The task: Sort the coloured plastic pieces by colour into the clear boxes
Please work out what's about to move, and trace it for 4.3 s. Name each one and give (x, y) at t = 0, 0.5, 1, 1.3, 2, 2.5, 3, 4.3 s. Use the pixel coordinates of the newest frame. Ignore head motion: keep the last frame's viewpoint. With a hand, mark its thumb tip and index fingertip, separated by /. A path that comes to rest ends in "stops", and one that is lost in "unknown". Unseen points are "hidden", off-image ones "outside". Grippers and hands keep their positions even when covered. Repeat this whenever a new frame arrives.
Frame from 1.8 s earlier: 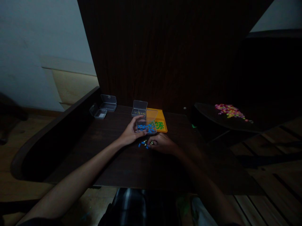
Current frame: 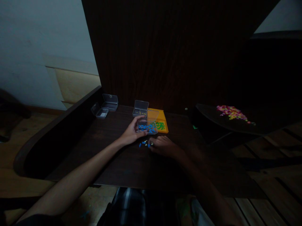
clear box with blue pieces: (147, 127) (147, 127) (152, 134) (153, 134) (152, 133) (152, 133) (145, 126) (144, 125)
small blue plastic piece: (149, 146) (149, 145) (156, 137) hidden hidden hidden hidden hidden
left hand: (149, 134)/(145, 118) (148, 133)/(144, 118) (152, 143)/(152, 125) (154, 145)/(154, 128) (154, 144)/(153, 127) (153, 143)/(153, 126) (147, 132)/(143, 117) (147, 131)/(142, 116)
right hand: (151, 148)/(150, 145) (150, 148)/(149, 145) (157, 139)/(157, 137) (156, 142)/(156, 137) (155, 140)/(155, 134) (156, 138)/(154, 133) (156, 137)/(152, 136) (147, 142)/(146, 143)

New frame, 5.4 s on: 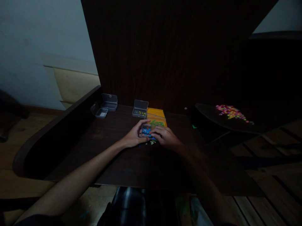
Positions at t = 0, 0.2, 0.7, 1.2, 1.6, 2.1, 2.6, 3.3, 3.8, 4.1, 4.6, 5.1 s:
clear box with blue pieces: (150, 131) (149, 131) (149, 131) (147, 128) (147, 128) (147, 128) (150, 132) (150, 133) (147, 125) (144, 122) (135, 121) (135, 121)
small blue plastic piece: (140, 145) (140, 145) (140, 145) (140, 145) (144, 141) (147, 136) hidden hidden hidden hidden hidden hidden
left hand: (151, 140)/(150, 122) (151, 141)/(151, 123) (151, 140)/(150, 123) (149, 137)/(147, 120) (148, 135)/(145, 118) (149, 136)/(147, 120) (151, 141)/(151, 123) (150, 140)/(150, 122) (147, 134)/(144, 116) (144, 129)/(140, 113) (134, 125)/(132, 116) (134, 127)/(132, 117)
right hand: (152, 135)/(149, 136) (151, 135)/(149, 137) (154, 137)/(149, 139) (150, 140)/(146, 139) (142, 147)/(138, 146) (149, 138)/(148, 137) (152, 138)/(151, 138) (158, 132)/(155, 133) (165, 127)/(162, 128) (168, 129)/(163, 130) stops

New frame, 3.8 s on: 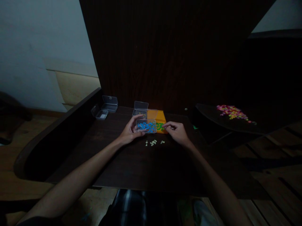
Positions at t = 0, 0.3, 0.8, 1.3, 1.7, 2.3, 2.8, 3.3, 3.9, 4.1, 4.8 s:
clear box with blue pieces: (146, 126) (144, 123) (137, 121) stops
clear hinged plastic box: (110, 107) (110, 107) (110, 107) (110, 107) (110, 107) (110, 107) (110, 107) (110, 106) (112, 108) (114, 107) (150, 121)
left hand: (146, 135)/(143, 117) (143, 130)/(139, 114) (134, 127)/(132, 117) (134, 129)/(132, 119) (134, 128)/(133, 116) (114, 116)/(111, 108) (109, 117)/(108, 109) (113, 116)/(114, 110) (113, 114)/(116, 115) (114, 114)/(118, 115) (144, 131)/(154, 131)
right hand: (165, 128)/(162, 129) (167, 130)/(163, 131) (169, 131)/(164, 131) (169, 130)/(164, 130) (170, 130)/(165, 130) (171, 130)/(166, 131) (172, 131)/(166, 131) (171, 132)/(166, 132) (170, 132)/(165, 133) (170, 133)/(165, 133) (161, 133)/(162, 123)

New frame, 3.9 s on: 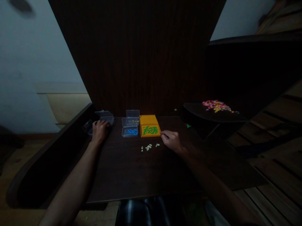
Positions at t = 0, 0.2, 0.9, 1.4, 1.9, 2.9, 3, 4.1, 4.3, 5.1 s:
clear hinged plastic box: (105, 120) (107, 119) (140, 126) (149, 137) (147, 138) (141, 132) (140, 133) (149, 140) (149, 140) (142, 134)
small pale plastic piece: (159, 145) (159, 145) hidden hidden hidden (158, 143) (158, 142) (151, 138) hidden hidden
left hand: (107, 126)/(110, 126) (107, 126)/(112, 126) (137, 137)/(146, 135) (146, 146)/(151, 140) (147, 149)/(144, 129) (143, 139)/(136, 124) (142, 138)/(136, 124) (150, 147)/(146, 131) (150, 147)/(145, 131) (144, 139)/(138, 126)
right hand: (164, 134)/(159, 136) (163, 134)/(159, 136) (154, 136)/(153, 127) (157, 131)/(153, 134) (155, 130)/(154, 139) (159, 143)/(157, 145) (158, 142)/(158, 143) (153, 141)/(150, 141) (154, 141)/(150, 141) (159, 144)/(156, 144)

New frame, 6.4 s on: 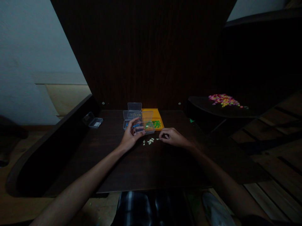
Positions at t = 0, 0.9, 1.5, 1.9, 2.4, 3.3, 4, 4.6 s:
clear hinged plastic box: (143, 127) (144, 127) (144, 127) (144, 128) (153, 135) (147, 129) (143, 127) (149, 132)
small pale plastic piece: (159, 139) (159, 139) (159, 138) (161, 132) (155, 135) hidden hidden hidden
small pale plastic piece: (157, 139) (157, 139) (157, 139) (157, 139) (157, 139) (157, 139) (158, 133) (158, 131)
left hand: (145, 132)/(139, 120) (146, 132)/(140, 120) (146, 133)/(140, 120) (146, 133)/(140, 120) (155, 143)/(150, 127) (148, 135)/(142, 122) (146, 132)/(139, 120) (151, 138)/(145, 124)
right hand: (161, 139)/(160, 140) (161, 139)/(157, 137) (159, 139)/(157, 138) (161, 134)/(160, 132) (157, 137)/(155, 136) (163, 134)/(161, 135) (159, 134)/(159, 135) (159, 132)/(157, 132)

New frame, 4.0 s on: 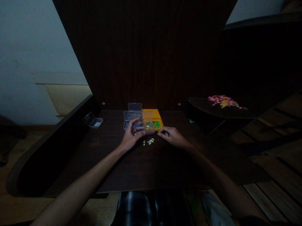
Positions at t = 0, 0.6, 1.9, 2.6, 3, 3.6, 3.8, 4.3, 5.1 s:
clear hinged plastic box: (143, 127) (150, 132) (152, 134) (151, 134) (151, 134) (149, 132) (149, 132) (151, 134) (152, 135)
left hand: (146, 132)/(139, 120) (151, 138)/(145, 124) (152, 141)/(148, 126) (152, 141)/(147, 126) (152, 140)/(147, 126) (151, 140)/(146, 125) (151, 140)/(146, 125) (153, 141)/(148, 126) (154, 142)/(150, 127)
right hand: (159, 135)/(159, 136) (159, 132)/(157, 132) (161, 134)/(157, 135) (164, 142)/(157, 139) (161, 143)/(159, 142) (158, 142)/(157, 139) (159, 141)/(158, 141) (159, 137)/(158, 138) (161, 139)/(158, 137)

